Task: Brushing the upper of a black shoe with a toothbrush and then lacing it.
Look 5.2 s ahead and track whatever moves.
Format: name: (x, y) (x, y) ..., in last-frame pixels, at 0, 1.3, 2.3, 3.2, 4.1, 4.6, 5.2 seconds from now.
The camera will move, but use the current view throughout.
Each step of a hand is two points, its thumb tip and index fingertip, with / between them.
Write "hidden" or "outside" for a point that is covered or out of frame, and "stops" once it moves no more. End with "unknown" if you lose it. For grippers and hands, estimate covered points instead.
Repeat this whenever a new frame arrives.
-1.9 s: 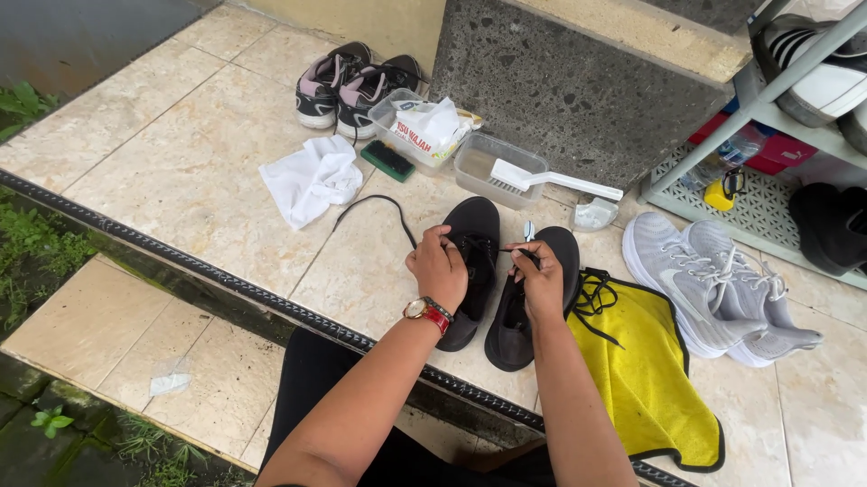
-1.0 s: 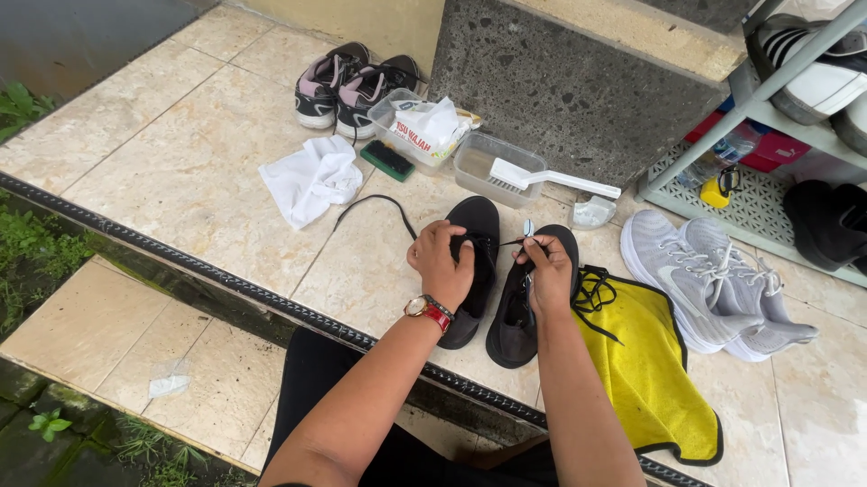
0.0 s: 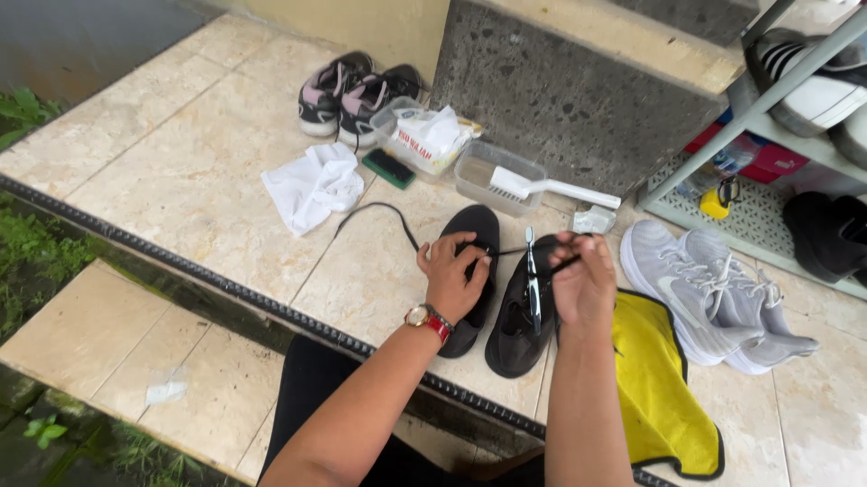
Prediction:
black shoelace: (488, 253) (490, 257) (442, 254) (443, 258) (443, 258) (436, 257) (415, 246)
left hand: (486, 256)/(483, 262) (459, 261)/(459, 256) (446, 250)/(443, 267) (446, 251)/(444, 269) (449, 256)/(452, 254) (427, 252)/(431, 254) (379, 244)/(380, 240)
right hand: (589, 243)/(581, 241) (679, 262)/(711, 243) (467, 258)/(471, 247) (466, 261)/(465, 257) (461, 267)/(471, 255) (475, 273)/(480, 252) (495, 275)/(505, 269)

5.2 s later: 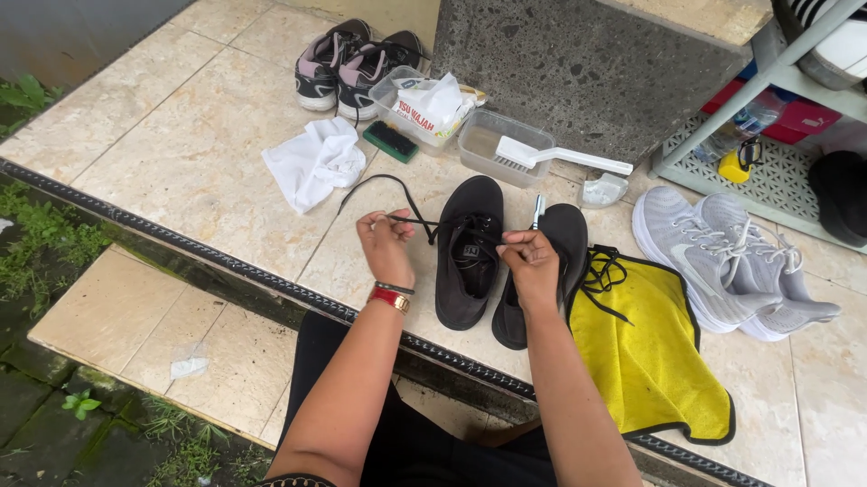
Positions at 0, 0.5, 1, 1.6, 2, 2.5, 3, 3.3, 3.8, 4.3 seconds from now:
black shoelace: (417, 219) (410, 216) (412, 221) (404, 218) (404, 222) (403, 231) stops
left hand: (381, 219)/(381, 214) (330, 224)/(321, 217) (444, 230)/(445, 231) (427, 224)/(424, 208) (425, 227)/(424, 229) (423, 255)/(431, 252) (446, 234)/(459, 231) (455, 232)/(459, 230) (461, 229)/(460, 228) (452, 222)/(446, 233)
right hand: (500, 247)/(509, 241) (499, 252)/(508, 240) (500, 254)/(499, 235) (500, 253)/(505, 227) (501, 253)/(502, 228) (500, 248)/(503, 227) (494, 237)/(487, 223) (479, 233)/(477, 224) (479, 235)/(478, 230) (480, 224)/(485, 223)

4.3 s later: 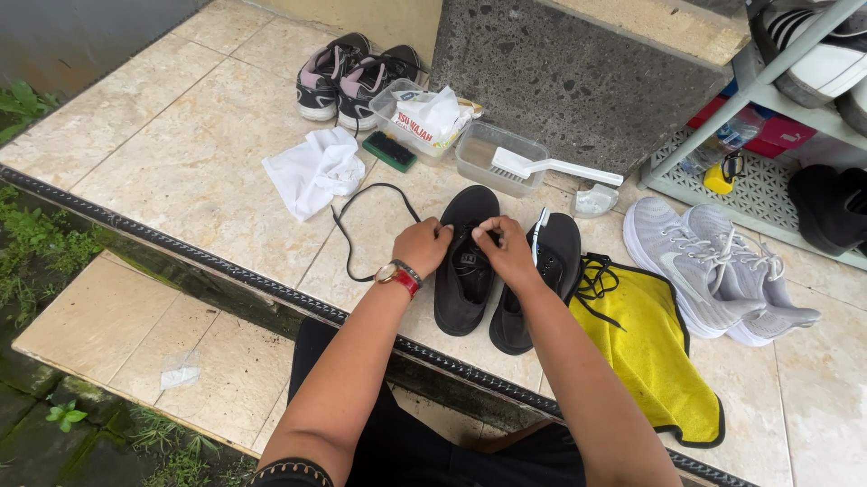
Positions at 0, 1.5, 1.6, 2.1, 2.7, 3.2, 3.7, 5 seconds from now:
black shoelace: (406, 237) (424, 241) (426, 240) (467, 233) (464, 243) (445, 243) (419, 242) (415, 253)
left hand: (448, 228)/(442, 239) (495, 233)/(503, 219) (495, 237)/(501, 213) (462, 218)/(476, 210) (491, 220)/(492, 198) (489, 221)/(487, 197) (387, 172)/(391, 164) (485, 244)/(488, 239)
right hand: (476, 230)/(480, 229) (490, 226)/(491, 226) (504, 224)/(498, 223) (618, 209)/(601, 199) (583, 206)/(556, 185) (529, 210)/(515, 195) (469, 268)/(487, 222) (501, 248)/(495, 245)

